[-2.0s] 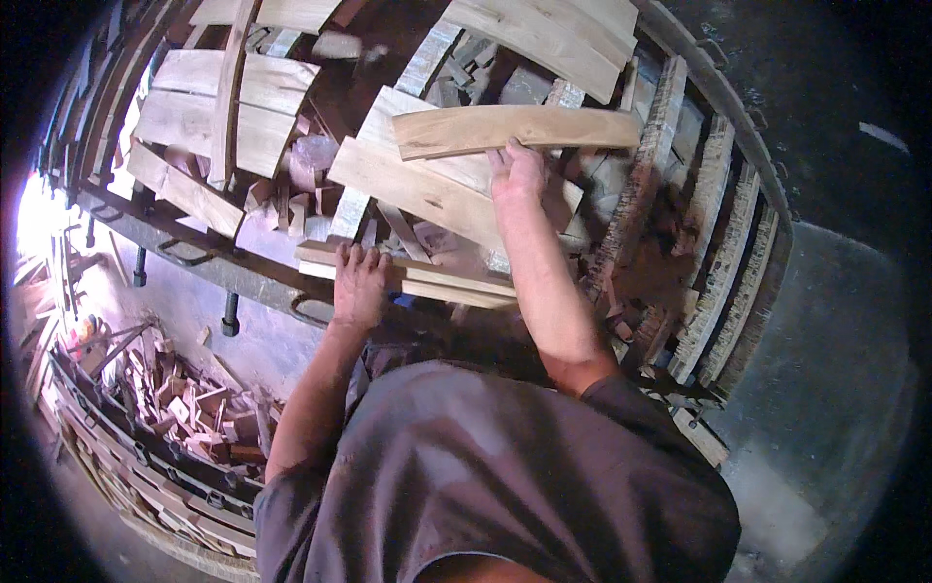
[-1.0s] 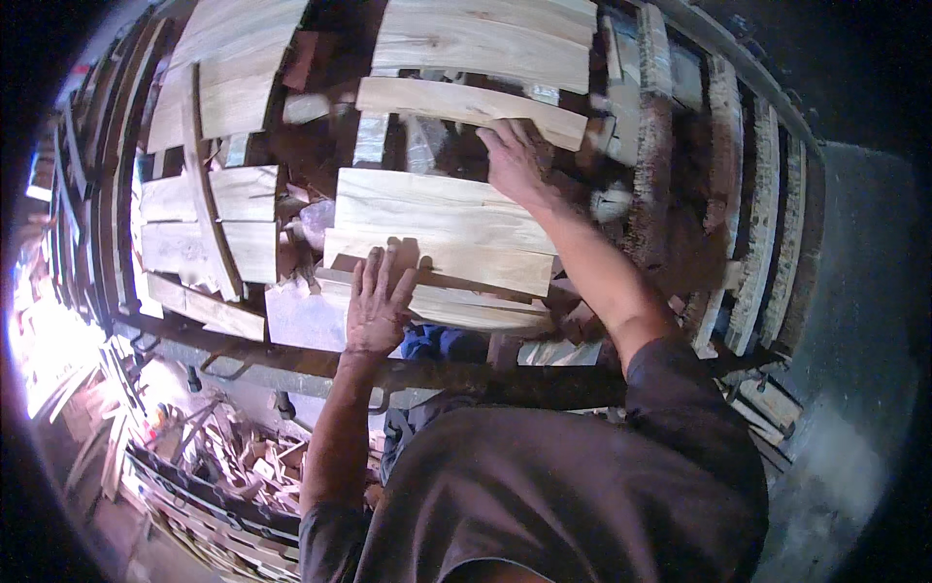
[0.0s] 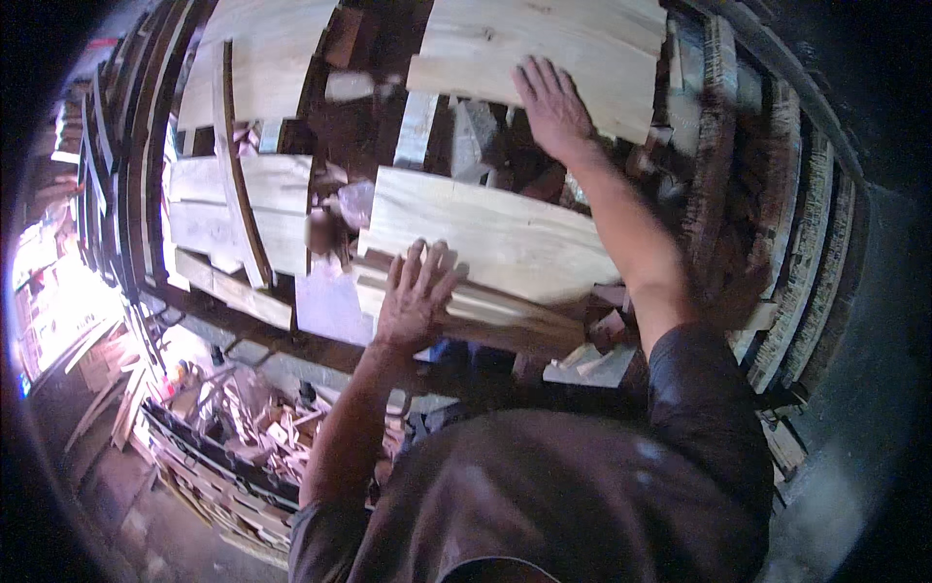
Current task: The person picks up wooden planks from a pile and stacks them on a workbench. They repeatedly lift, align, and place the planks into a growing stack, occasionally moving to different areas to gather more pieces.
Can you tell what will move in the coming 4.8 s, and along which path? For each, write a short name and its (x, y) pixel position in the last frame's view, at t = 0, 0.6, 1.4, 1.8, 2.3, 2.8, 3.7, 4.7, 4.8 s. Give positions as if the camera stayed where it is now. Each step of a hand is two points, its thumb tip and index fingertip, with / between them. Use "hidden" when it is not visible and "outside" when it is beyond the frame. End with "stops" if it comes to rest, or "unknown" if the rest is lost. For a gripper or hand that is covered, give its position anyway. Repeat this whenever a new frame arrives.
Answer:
pale grey wooden plank: (473, 291) (472, 298) (458, 335) (454, 333) (457, 330) (460, 327) (388, 346) (482, 256) (481, 232)
light tan wooden plank: (466, 316) (467, 320) (456, 348) (454, 344) (459, 338) (459, 337) (410, 370) stops
bunch of pale wooden planks: (488, 238) (488, 238) (468, 252) (465, 277) (465, 279) (466, 277) (484, 288) stops
left hand: (446, 307)/(463, 265) (448, 301)/(468, 264) (448, 338)/(441, 317) (444, 349)/(435, 325) (452, 319)/(450, 313) (449, 316)/(449, 313) (354, 358)/(376, 324) (326, 370)/(355, 337) (327, 371)/(357, 339)
right hand: (537, 98)/(519, 67) (523, 127)/(517, 88) (513, 245)/(526, 205) (499, 318)/(503, 289) (498, 311)/(503, 272) (501, 299)/(505, 252) (495, 398)/(477, 334) (531, 310)/(519, 255) (536, 291)/(528, 235)

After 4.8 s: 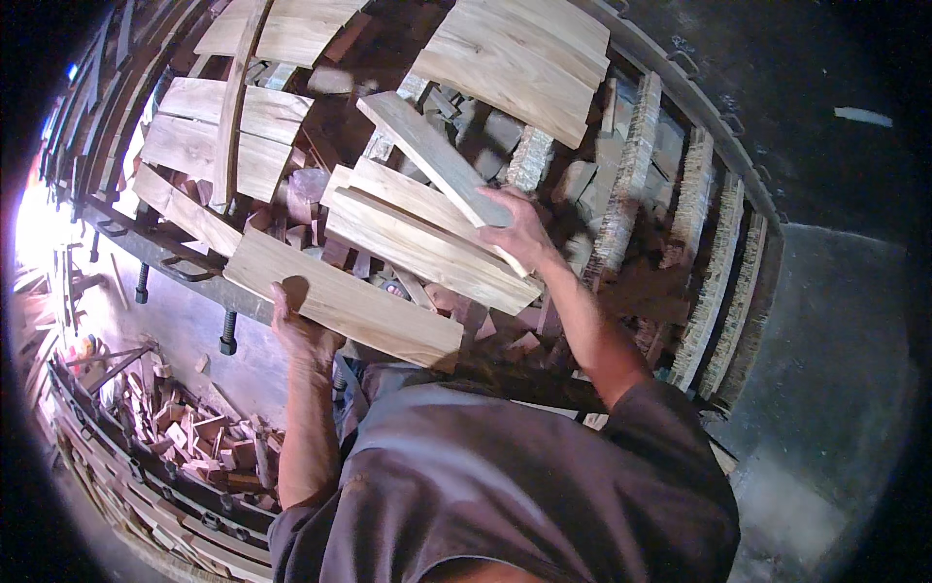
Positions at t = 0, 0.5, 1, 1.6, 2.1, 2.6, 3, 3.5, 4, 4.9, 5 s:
pale grey wooden plank: (444, 172) (465, 118) (471, 118) (478, 143) (487, 124) stops
light tan wooden plank: (347, 302) (344, 302) (347, 297) (356, 292) (359, 303) (356, 300) (362, 296) (376, 299) (350, 316) (313, 368) (312, 369)
bunch of pale wooden planks: (430, 236) (430, 236) (430, 236) (430, 236) (430, 236) (430, 236) (430, 236) (426, 236) (415, 246) (401, 280) (402, 283)
left hand: (269, 287)/(303, 268) (270, 282)/(306, 266) (279, 273)/(319, 260) (286, 266)/(330, 253) (285, 273)/(328, 262) (288, 273)/(332, 263) (300, 265)/(333, 257) (322, 272)/(348, 267) (295, 303)/(326, 289) (237, 382)/(262, 348) (235, 384)/(261, 349)
right hand: (479, 234)/(477, 189) (518, 166)/(515, 130) (489, 139)/(485, 114) (511, 151)/(491, 137) (495, 157)/(484, 132) (492, 142)/(467, 119) (475, 147)/(466, 121) (450, 212)/(456, 212) (441, 224)/(451, 229) (435, 243)/(446, 230) (433, 249)/(442, 237)

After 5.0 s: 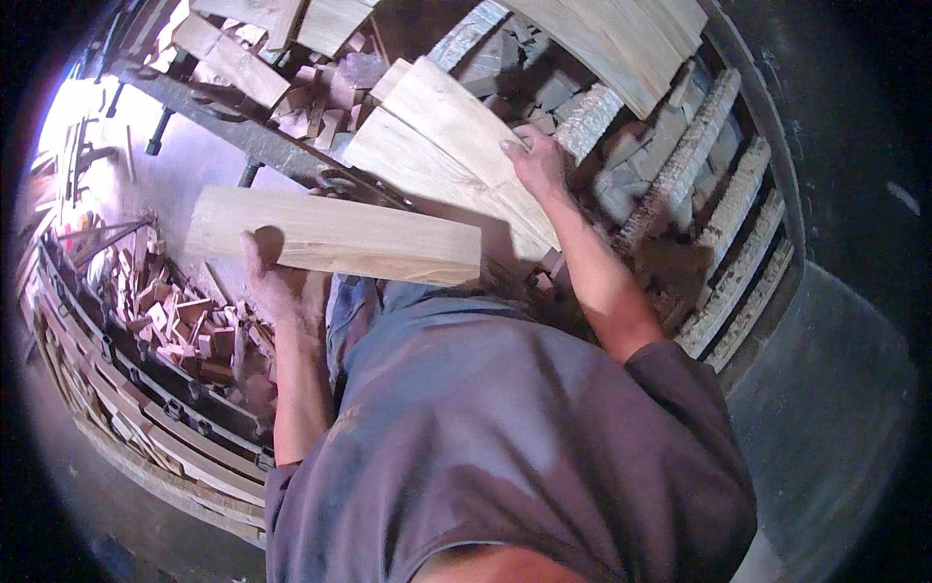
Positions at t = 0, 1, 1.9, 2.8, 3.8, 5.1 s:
light tan wooden plank: (335, 235) (310, 263) (305, 222) (316, 210) (348, 175) (529, 72)
bunch of pale wooden planks: (463, 163) (463, 170) (418, 153) (347, 206) (347, 206) (470, 183)
left hand: (241, 234)/(281, 203) (214, 277)/(255, 241) (188, 276)/(221, 208) (179, 286)/(205, 211) (190, 241)/(213, 177) (388, 178)/(381, 145)
right hand: (498, 145)/(509, 137) (550, 210)/(564, 199) (475, 207)/(485, 151) (446, 237)/(452, 223) (502, 227)/(496, 187) (536, 94)/(538, 52)

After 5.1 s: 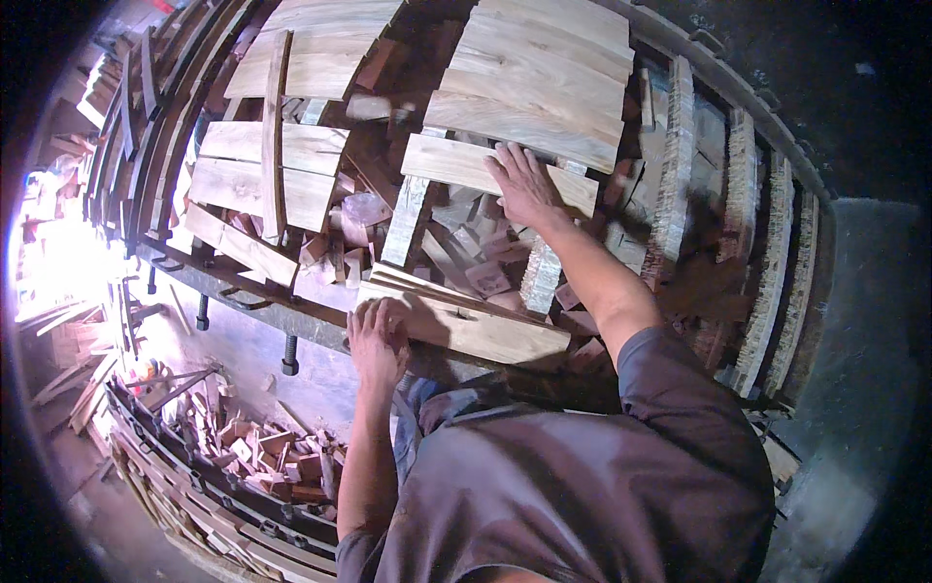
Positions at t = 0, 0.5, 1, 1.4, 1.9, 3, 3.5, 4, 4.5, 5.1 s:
narrow yellowish wooden plank: (532, 99) (532, 99) (532, 99) (532, 99) (532, 99) (532, 99) (532, 99) (522, 118) (525, 125) (520, 136)
pale grey wooden plank: (524, 125) (524, 125) (524, 125) (524, 125) (524, 125) (524, 125) (519, 140) (506, 154) (507, 169) (503, 173)
light tan wooden plank: (498, 171) (510, 162) (512, 162) (497, 182) (531, 192) (495, 191) stops
bunch of pale wooden planks: (463, 318) (463, 321) (463, 319) (463, 323) (460, 319) (463, 324) (460, 326) (465, 327) (468, 337) (468, 337)
left hand: (401, 326)/(386, 300) (405, 337)/(385, 305) (403, 343)/(385, 309) (404, 342)/(388, 305) (407, 338)/(390, 306) (406, 335)/(387, 310) (404, 340)/(391, 310) (415, 294)/(408, 265) (496, 164)/(487, 132) (493, 159)/(483, 131)
right hand: (506, 195)/(490, 157) (514, 175)/(503, 142) (507, 168)/(502, 141) (496, 200)/(485, 160) (520, 187)/(525, 172) (496, 216)/(486, 168) (598, 168)/(612, 168) (604, 158)/(608, 157) (619, 143)/(617, 143) (614, 124)/(611, 125)

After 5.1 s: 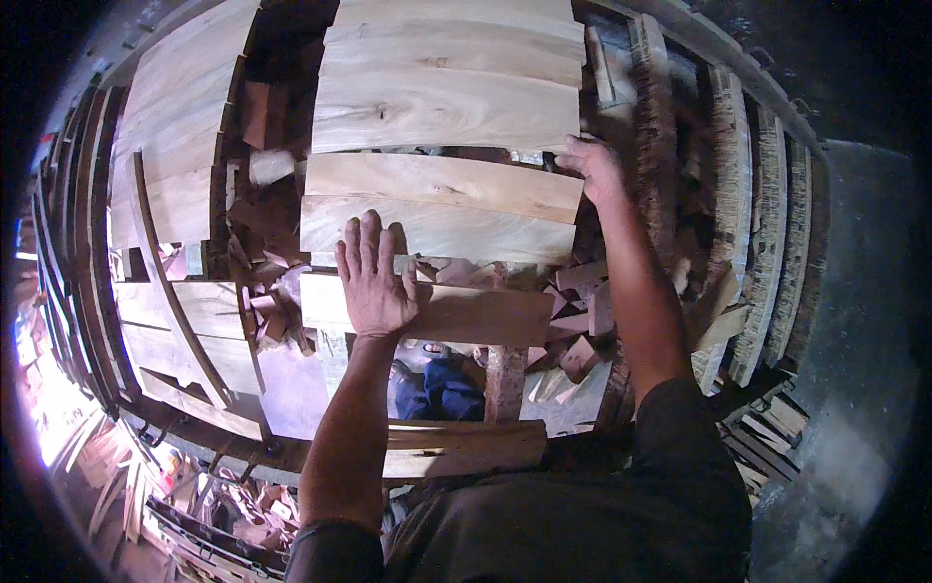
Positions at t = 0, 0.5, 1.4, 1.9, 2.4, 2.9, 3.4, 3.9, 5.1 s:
wide knotted wooden plank: (447, 112) (447, 112) (447, 112) (463, 101) (607, 43) (418, 100) (418, 105) (436, 110) (463, 54)
right hand: (568, 138)/(563, 136) (571, 154)/(564, 154) (503, 260)/(517, 228) (588, 128)/(587, 119) unknown

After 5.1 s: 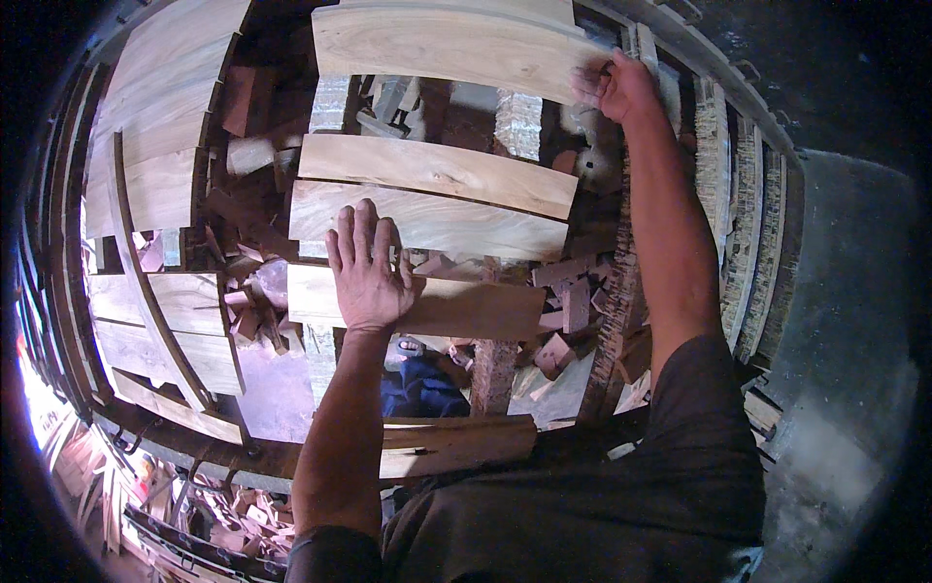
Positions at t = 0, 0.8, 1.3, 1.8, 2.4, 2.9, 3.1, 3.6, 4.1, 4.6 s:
narrow yellowish wooden plank: (440, 169) (440, 169) (440, 169) (440, 169) (434, 168) (573, 104) (664, 140) (496, 253) (422, 221) (425, 205)
pale grey wooden plank: (430, 222) (432, 217) (432, 214) (431, 216) (426, 215) (435, 210) (426, 156) stops
wide knotted wooden plank: (463, 48) (458, 42) (435, 120) (455, 105) (432, 101) stops
left hand: (404, 254)/(386, 220) (412, 259)/(387, 220) (412, 257)/(387, 220) (408, 257)/(388, 217) (406, 260)/(384, 222) (417, 238)/(430, 201) (415, 184)/(435, 147) (292, 180)/(286, 162) (285, 196)/(277, 176) (274, 270)/(262, 244)
right hand: (611, 49)/(584, 58) (602, 42)/(583, 57) (585, 123)/(589, 121) (580, 127)/(578, 124) (559, 144)/(559, 144) (706, 202)/(687, 185) (727, 266)/(714, 251) (643, 286)/(632, 270) (534, 244)/(533, 234) (528, 325)/(532, 314)

